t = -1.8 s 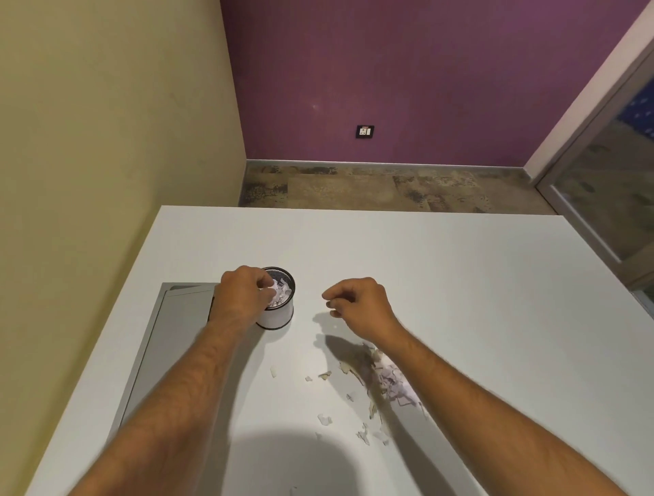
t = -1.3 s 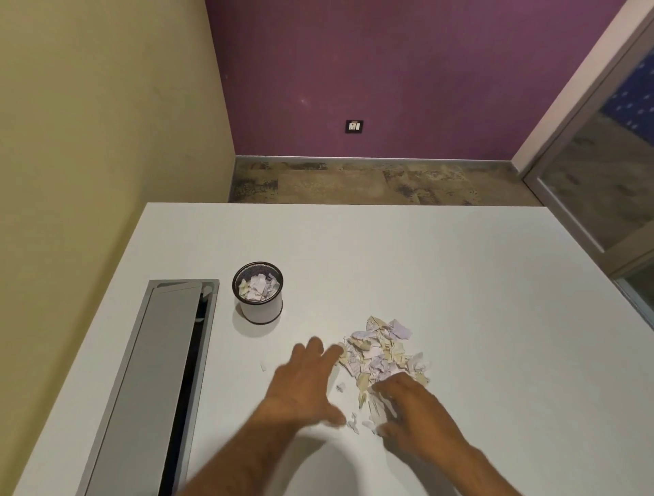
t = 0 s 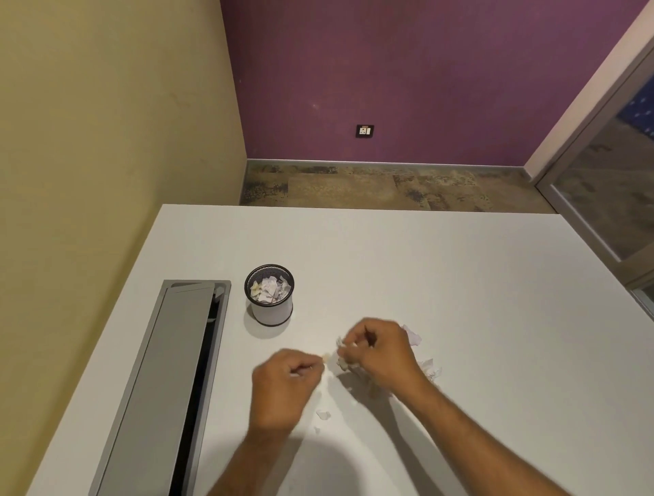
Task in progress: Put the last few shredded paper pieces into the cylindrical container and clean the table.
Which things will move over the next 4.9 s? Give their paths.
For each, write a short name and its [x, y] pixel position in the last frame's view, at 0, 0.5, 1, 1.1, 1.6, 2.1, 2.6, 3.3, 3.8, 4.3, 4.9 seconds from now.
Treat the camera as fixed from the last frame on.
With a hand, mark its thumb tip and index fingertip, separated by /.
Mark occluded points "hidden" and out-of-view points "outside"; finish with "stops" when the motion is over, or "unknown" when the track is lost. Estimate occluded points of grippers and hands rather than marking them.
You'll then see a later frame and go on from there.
small bunch of paper shreds: hidden hidden hidden hidden [349, 366] [348, 373] [337, 316] [274, 292] stops
left hand: [313, 365]/[319, 359] [256, 276]/[260, 269] [299, 301]/[295, 281] [324, 342]/[316, 308] [326, 401]/[317, 390] [314, 395]/[323, 398] [297, 360]/[305, 353] [254, 281]/[258, 279] [340, 369]/[355, 332] [351, 391]/[358, 381] [340, 402]/[337, 400]
right hand: [337, 349]/[344, 345] [284, 285]/[270, 269] [344, 320]/[336, 301] [359, 349]/[345, 328] [362, 376]/[351, 369] [361, 380]/[356, 381] [343, 314]/[340, 310] [304, 279]/[286, 272] [375, 372]/[373, 360] [372, 398]/[364, 398] [371, 397]/[366, 391]

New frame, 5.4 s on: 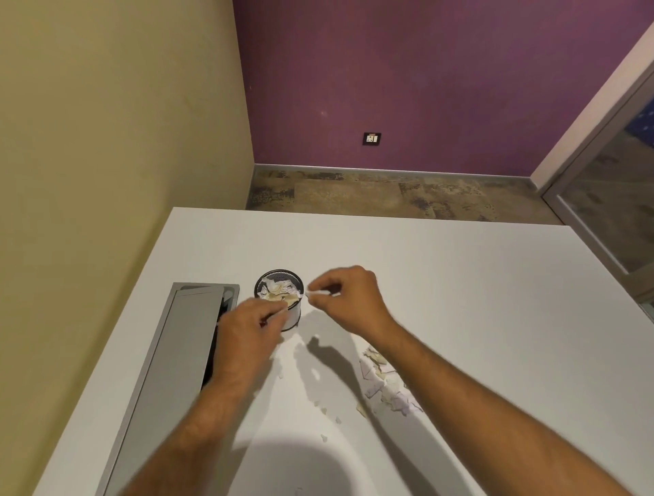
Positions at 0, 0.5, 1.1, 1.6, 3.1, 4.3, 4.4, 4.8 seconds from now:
left hand: [284, 311]/[284, 302] [267, 275]/[267, 272] [376, 350]/[383, 327] [366, 371]/[369, 370] [224, 320]/[226, 309] [275, 292]/[279, 285] [277, 293]/[281, 288] [361, 353]/[362, 322]
right hand: [309, 297]/[306, 289] [292, 291]/[281, 279] [409, 360]/[403, 349] [422, 396]/[407, 392] [281, 302]/[283, 299] [341, 308]/[318, 302] [367, 322]/[349, 318] [421, 396]/[416, 368]

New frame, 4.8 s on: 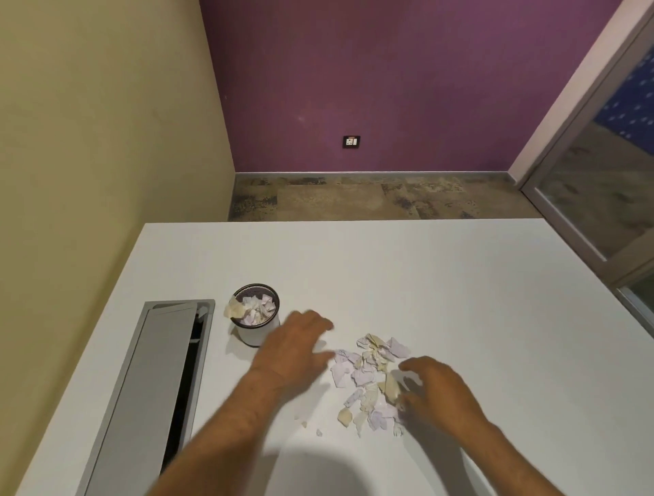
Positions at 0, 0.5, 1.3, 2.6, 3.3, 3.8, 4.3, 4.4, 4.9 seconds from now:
pile of shredded paper pieces: [370, 380] [370, 374] [353, 383] [372, 363] [355, 365] stops
left hand: [337, 361]/[337, 330] [355, 403]/[353, 386] [295, 394]/[307, 387] [358, 391]/[363, 364] [326, 401]/[333, 404] [250, 305]/[252, 305] [220, 300]/[222, 282] [219, 321]/[217, 303] [232, 340]/[221, 324]
right hand: [400, 400]/[395, 373] [388, 408]/[386, 415] [294, 312]/[288, 309] [386, 371]/[381, 357] [383, 378]/[375, 382] [310, 319]/[312, 317] [259, 298]/[244, 293] [258, 303]/[243, 296] [255, 308]/[252, 307]

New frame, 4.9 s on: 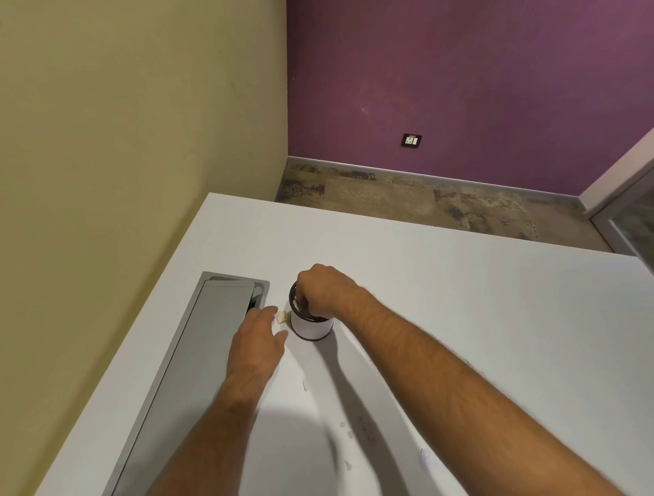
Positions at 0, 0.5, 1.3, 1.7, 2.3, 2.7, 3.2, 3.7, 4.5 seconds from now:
beige paper scrap: [281, 317] [283, 318] [344, 417] [354, 433] [354, 433] [354, 433] [362, 430] hidden hidden
left hand: [285, 328]/[275, 309] [280, 318]/[282, 326] [344, 416]/[344, 423] outside/[339, 445] [360, 457]/[348, 438] outside/[344, 445] [393, 461]/[370, 405] [378, 441]/[383, 433] [377, 424]/[375, 437]
right hand: [316, 300]/[311, 299] [308, 302]/[311, 301] [343, 306]/[322, 301] [424, 474]/[430, 446] [420, 433]/[419, 429] [463, 456]/[496, 419] [418, 439]/[435, 391] [406, 425]/[402, 395] [408, 425]/[406, 427]

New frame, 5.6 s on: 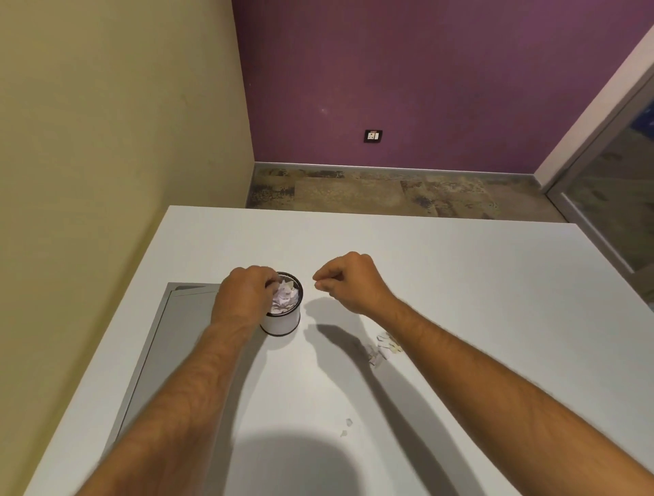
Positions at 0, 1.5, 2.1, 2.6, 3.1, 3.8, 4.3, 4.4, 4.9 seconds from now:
pile of shredded paper pieces: [384, 348] [376, 366] [342, 309] [280, 295] stops
left hand: [273, 285]/[277, 283] [377, 370]/[372, 374] [340, 401]/[344, 393] [269, 308]/[267, 298] [292, 270]/[289, 260] [295, 408]/[292, 370] [332, 442]/[319, 400] [331, 444]/[319, 394] [292, 439]/[261, 390]
right hand: [319, 285]/[315, 279] [377, 364]/[372, 368] [331, 310]/[332, 301] [294, 287]/[278, 278] [377, 312]/[374, 313] [358, 418]/[352, 411] [333, 403]/[329, 393] [328, 400]/[324, 392] [322, 415]/[321, 420]

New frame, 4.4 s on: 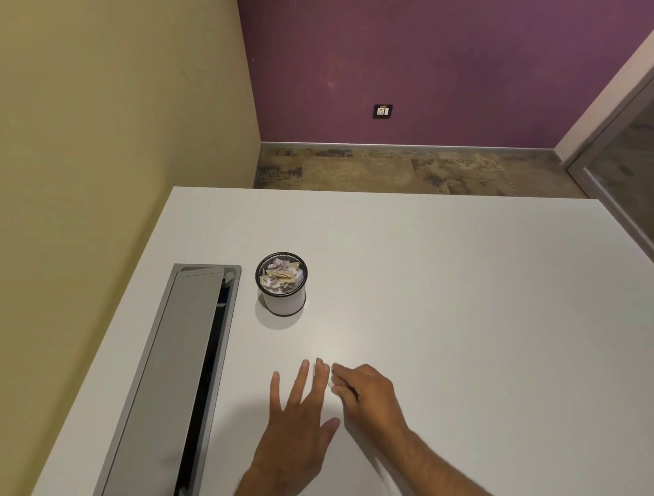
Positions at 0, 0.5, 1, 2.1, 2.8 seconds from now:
left hand: [337, 421]/[325, 373] [299, 416]/[267, 369] [298, 415]/[269, 373] [302, 413]/[264, 367] [302, 415]/[265, 368]
right hand: [334, 379]/[330, 371] [328, 393]/[327, 398] [335, 404]/[330, 408] [283, 277]/[282, 274] [285, 272]/[267, 264]

